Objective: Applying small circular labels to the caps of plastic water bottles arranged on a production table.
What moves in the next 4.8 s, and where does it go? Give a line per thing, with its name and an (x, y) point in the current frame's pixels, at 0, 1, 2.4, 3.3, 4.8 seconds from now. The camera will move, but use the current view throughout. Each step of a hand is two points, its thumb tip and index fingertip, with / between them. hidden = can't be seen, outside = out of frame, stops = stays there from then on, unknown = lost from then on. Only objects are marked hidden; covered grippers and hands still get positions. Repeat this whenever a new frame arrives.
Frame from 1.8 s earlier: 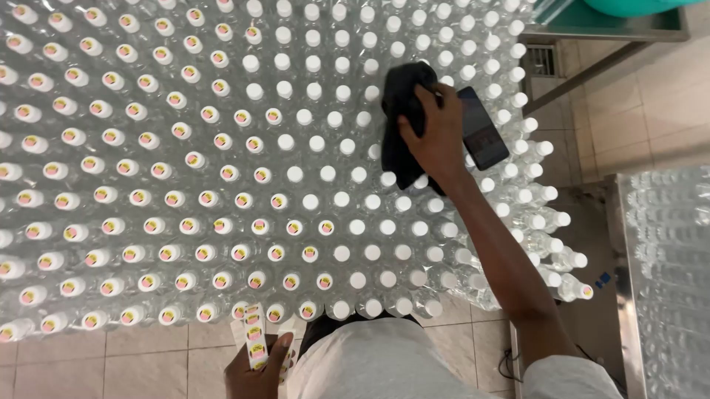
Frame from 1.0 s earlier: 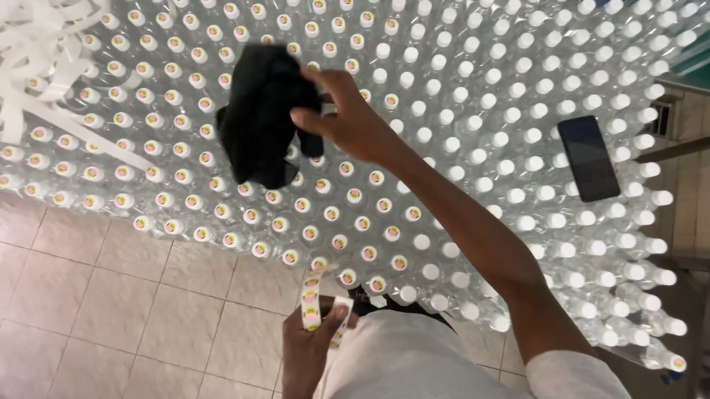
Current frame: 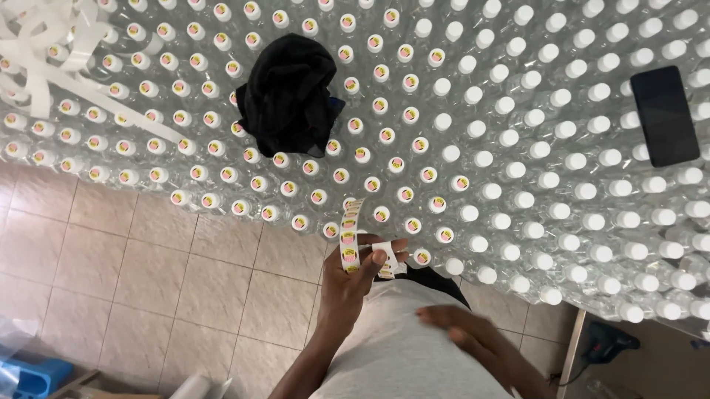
strip of round labels: (351, 238) (382, 265) (401, 243) (410, 252) (427, 251)
left hand: (384, 252)/(387, 245) (411, 277)/(413, 264) (440, 266)/(432, 259) (440, 270)/(435, 259) (460, 272)/(449, 266)
right hand: (450, 333)/(422, 321) (424, 281)/(421, 262) (461, 264)/(475, 234) (462, 266)/(494, 225) (471, 272)/(503, 229)

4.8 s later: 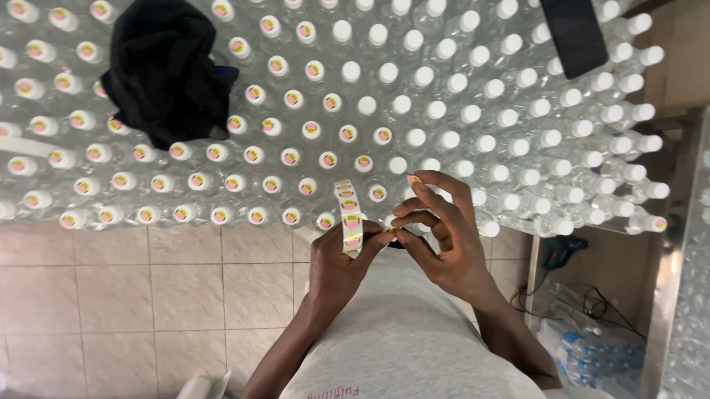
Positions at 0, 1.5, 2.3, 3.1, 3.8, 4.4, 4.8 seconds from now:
strip of round labels: (351, 219) (295, 248) (277, 256) (277, 254) (272, 256) stops
left hand: (390, 232)/(380, 228) (339, 268)/(331, 274) (321, 272)/(315, 283) (320, 271)/(317, 279) (314, 267)/(310, 277) (314, 263)/(307, 274) (310, 262)/(305, 273)
right hand: (397, 231)/(415, 182) (396, 159)/(402, 131) (374, 97)/(377, 67) (366, 84)/(370, 51) (358, 65)/(351, 36) (355, 46)/(351, 27) (344, 25)/(346, 27)

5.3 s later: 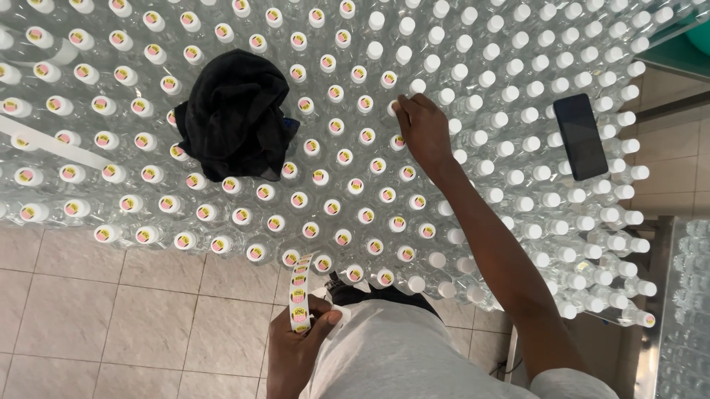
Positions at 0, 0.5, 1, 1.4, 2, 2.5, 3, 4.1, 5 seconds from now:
strip of round labels: (300, 296) (282, 289) (201, 344) (208, 344) (289, 290) (348, 331) outside outside (508, 397)
left hand: (339, 311)/(330, 321) (319, 289)/(318, 293) (197, 351)/(231, 336) (228, 362)/(251, 338) (312, 337)/(327, 308) (342, 338)/(352, 326) outside outside (501, 398)/(508, 376)
right hand: (397, 105)/(397, 100) (391, 206)/(365, 217) (237, 199)/(198, 195) (23, 87)/outside (267, 284)/(256, 267) (344, 358)/(358, 286) outside outside outside/(544, 385)

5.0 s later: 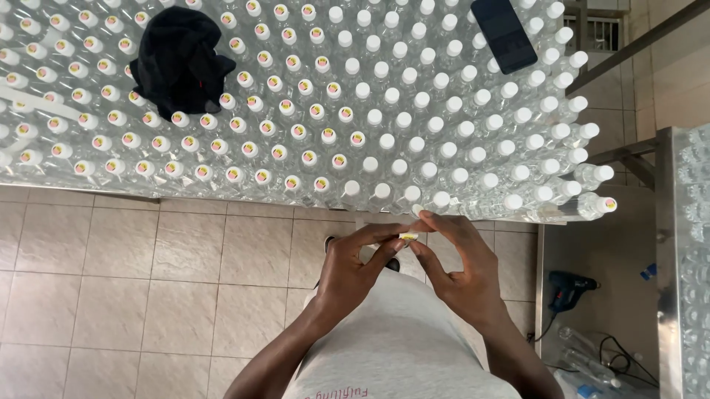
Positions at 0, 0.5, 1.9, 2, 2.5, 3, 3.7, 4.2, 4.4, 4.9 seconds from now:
strip of round labels: (404, 237) (392, 222) (424, 241) (425, 243) (421, 238) (401, 253) (345, 253) (331, 244) (322, 243) (300, 243)
left hand: (402, 242)/(408, 223) (393, 224)/(400, 215) (427, 244)/(423, 237) (425, 240)/(421, 237) (436, 247)/(430, 215) (407, 250)/(400, 247) (345, 250)/(343, 251) (331, 241)/(330, 241) (322, 240)/(321, 240) (300, 241)/(299, 240)
right hand: (414, 242)/(424, 211) (400, 222)/(402, 201) (442, 239)/(469, 201) (445, 243)/(474, 204) (440, 240)/(477, 201) (415, 235)/(440, 186) (352, 186)/(356, 159) (346, 186)/(351, 157) (358, 177)/(364, 153) (377, 168)/(386, 141)

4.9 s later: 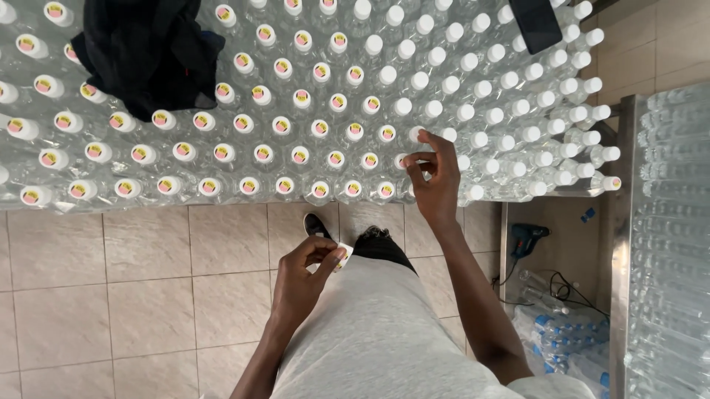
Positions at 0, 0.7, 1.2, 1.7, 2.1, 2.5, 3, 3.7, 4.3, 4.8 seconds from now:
strip of round labels: (343, 254) (340, 250) (358, 236) (358, 231) (356, 225) (354, 227) (356, 228) (350, 225) (360, 231) (367, 230)
left hand: (344, 252)/(339, 249) (339, 247)/(337, 247) (357, 233)/(354, 236) (358, 228)/(356, 231) (354, 224)/(351, 228) (353, 223)/(350, 227) (354, 227)/(352, 229) (349, 216)/(344, 216) (359, 227)/(359, 213) (367, 227)/(364, 224)
right hand: (410, 160)/(423, 132) (417, 143)/(435, 116) (424, 134)/(434, 109) (419, 113)/(418, 104) (409, 104)/(409, 107) (406, 106)/(406, 102) (410, 95)/(406, 99) (369, 218)/(365, 203) (367, 223)/(365, 214) (379, 228)/(380, 214)

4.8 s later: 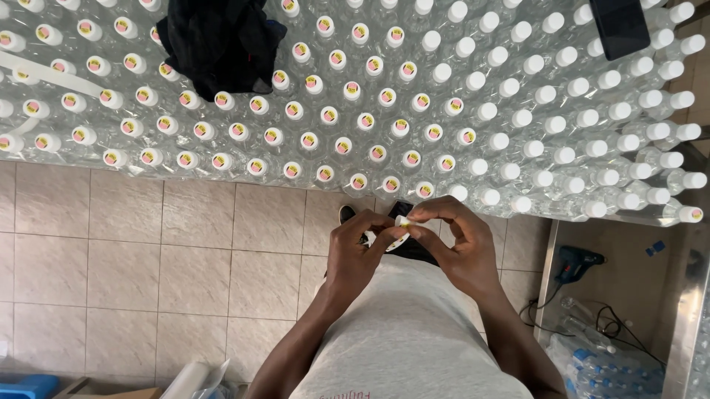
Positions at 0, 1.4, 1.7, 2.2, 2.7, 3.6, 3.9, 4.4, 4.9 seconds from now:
strip of round labels: (399, 231) (409, 228) (412, 228) (418, 223) (426, 226) (405, 229) (375, 239) (381, 224) (397, 206)
left hand: (400, 227)/(397, 224) (412, 229)/(405, 220) (399, 220)/(412, 205) (416, 222)/(419, 210) (423, 226)/(418, 221) (412, 230)/(399, 235) (379, 239)/(369, 246) (381, 220)/(369, 234) (397, 202)/(382, 217)
right hand: (412, 230)/(415, 216) (420, 228)/(446, 174) (432, 225)/(464, 170) (434, 224)/(456, 183) (433, 232)/(463, 186) (453, 203)/(491, 152) (458, 74)/(489, 35) (446, 66)/(456, 32) (445, 55)/(454, 24)

